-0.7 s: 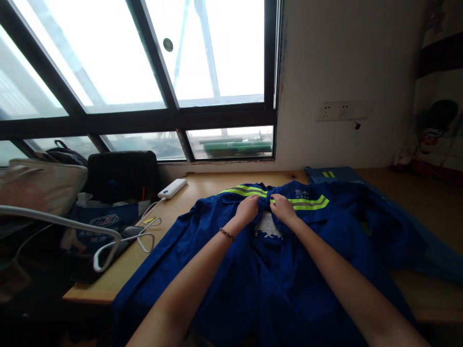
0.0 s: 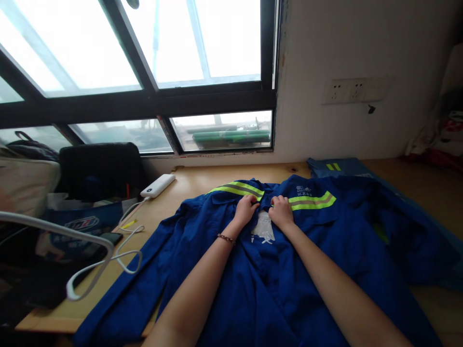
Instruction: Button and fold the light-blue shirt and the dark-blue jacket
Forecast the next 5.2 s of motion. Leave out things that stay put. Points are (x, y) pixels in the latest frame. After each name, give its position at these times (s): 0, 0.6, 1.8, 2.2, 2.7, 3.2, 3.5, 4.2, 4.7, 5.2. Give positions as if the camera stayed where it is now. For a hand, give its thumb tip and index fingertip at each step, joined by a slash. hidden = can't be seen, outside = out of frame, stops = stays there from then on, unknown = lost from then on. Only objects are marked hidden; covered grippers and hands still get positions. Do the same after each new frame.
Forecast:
right hand: (274, 207)/(273, 204) (278, 194)/(277, 192) (273, 216)/(272, 218) (274, 195)/(270, 194) (270, 197)/(266, 194) (265, 198)/(263, 197) stops

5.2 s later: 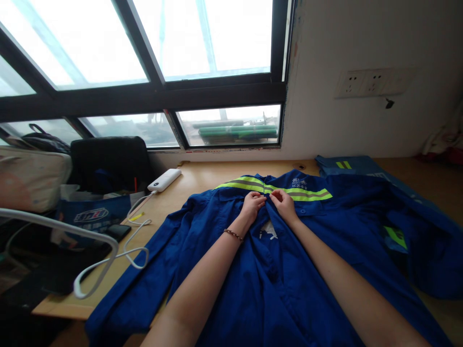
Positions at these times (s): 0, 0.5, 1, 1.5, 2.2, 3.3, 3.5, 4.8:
dark-blue jacket with reflective stripes: (273, 262) (274, 261) (272, 259) (271, 258) (271, 259) (271, 259) (271, 259) (271, 250)
left hand: (268, 199)/(260, 195) (268, 194)/(263, 191) (263, 199)/(265, 197) (260, 213)/(262, 216) (269, 212)/(267, 211) (266, 213)/(260, 210) (268, 214)/(261, 209) (260, 206)/(263, 205)
right hand: (270, 195)/(272, 195) (274, 196)/(275, 201) (273, 214)/(277, 214) (278, 220)/(277, 219) (273, 209)/(269, 208) (268, 217)/(271, 210) (270, 210)/(271, 211) (279, 216)/(276, 215)

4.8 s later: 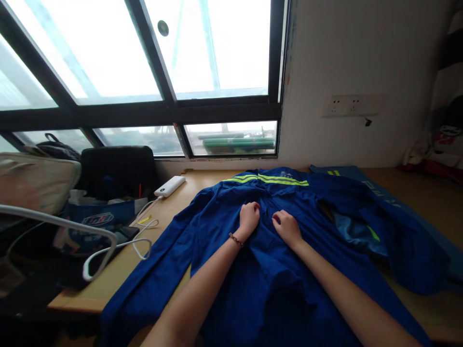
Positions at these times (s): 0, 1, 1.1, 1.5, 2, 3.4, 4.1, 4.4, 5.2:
left hand: (259, 208)/(262, 207) (260, 209)/(261, 211) (261, 208)/(261, 210) (273, 217)/(272, 220) (274, 216)/(273, 218) (274, 218)/(268, 209) (263, 208)/(268, 194) (264, 206)/(265, 197) (260, 221)/(263, 219)
right hand: (276, 216)/(273, 216) (274, 229)/(279, 231) (272, 225)/(279, 228) (278, 213)/(274, 214) (277, 216)/(274, 217) (278, 213)/(279, 219) (271, 228)/(269, 229) (271, 223)/(270, 223) (272, 219)/(273, 216)

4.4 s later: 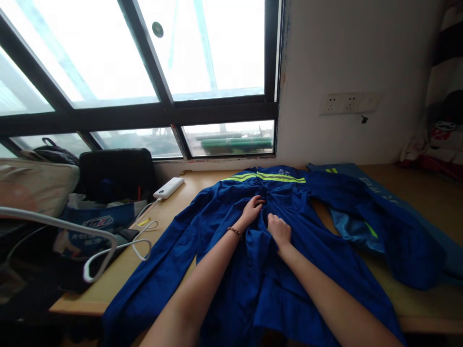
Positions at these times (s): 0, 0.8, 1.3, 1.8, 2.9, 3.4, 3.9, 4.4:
left hand: (262, 206)/(263, 197) (258, 222)/(261, 219) (262, 217)/(265, 213) (266, 220)/(263, 217) (268, 222)/(263, 220) (268, 221)/(269, 218) (268, 223)/(264, 221) (266, 225)/(267, 218)
right hand: (269, 223)/(268, 223) (270, 219)/(271, 216) (273, 207)/(273, 208) (268, 213)/(265, 212) (272, 221)/(270, 212) (272, 215)/(273, 211) (272, 212)/(270, 212) (267, 223)/(267, 220)

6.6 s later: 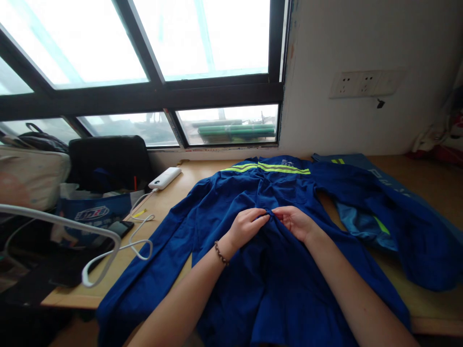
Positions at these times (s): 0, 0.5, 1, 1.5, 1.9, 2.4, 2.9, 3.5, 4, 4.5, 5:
dark-blue jacket with reflective stripes: (271, 239) (277, 247) (277, 244) (275, 238) stops
left hand: (265, 222)/(270, 220) (277, 235)/(283, 234) (262, 215)/(265, 218) (263, 208)/(263, 209) (262, 217)/(260, 213) (270, 220)/(274, 221) (275, 226)/(276, 223) (271, 216)/(269, 216) (271, 213)/(269, 214) (272, 217)/(272, 217) (270, 213)/(270, 217)
right hand: (273, 212)/(272, 212) (293, 262)/(293, 261) (296, 216)/(289, 215) (291, 201)/(289, 197) (292, 208)/(291, 199) (279, 214)/(280, 215) (280, 212)/(280, 212) (274, 218)/(273, 216) (279, 215)/(275, 213) (275, 217)/(274, 216) (272, 219)/(275, 218)

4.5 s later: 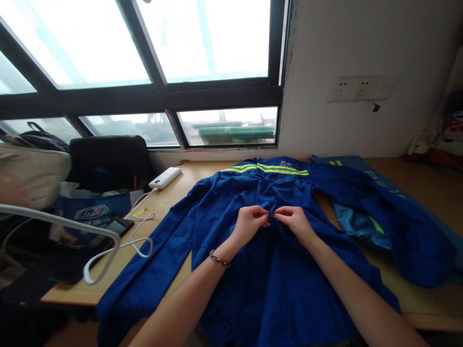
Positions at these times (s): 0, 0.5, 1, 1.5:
left hand: (271, 215)/(271, 216) (269, 211)/(268, 216) (265, 212)/(261, 211) (268, 213)/(261, 209)
right hand: (273, 215)/(272, 215) (270, 218)/(273, 217) (265, 222)/(272, 218) (273, 211)/(272, 216)

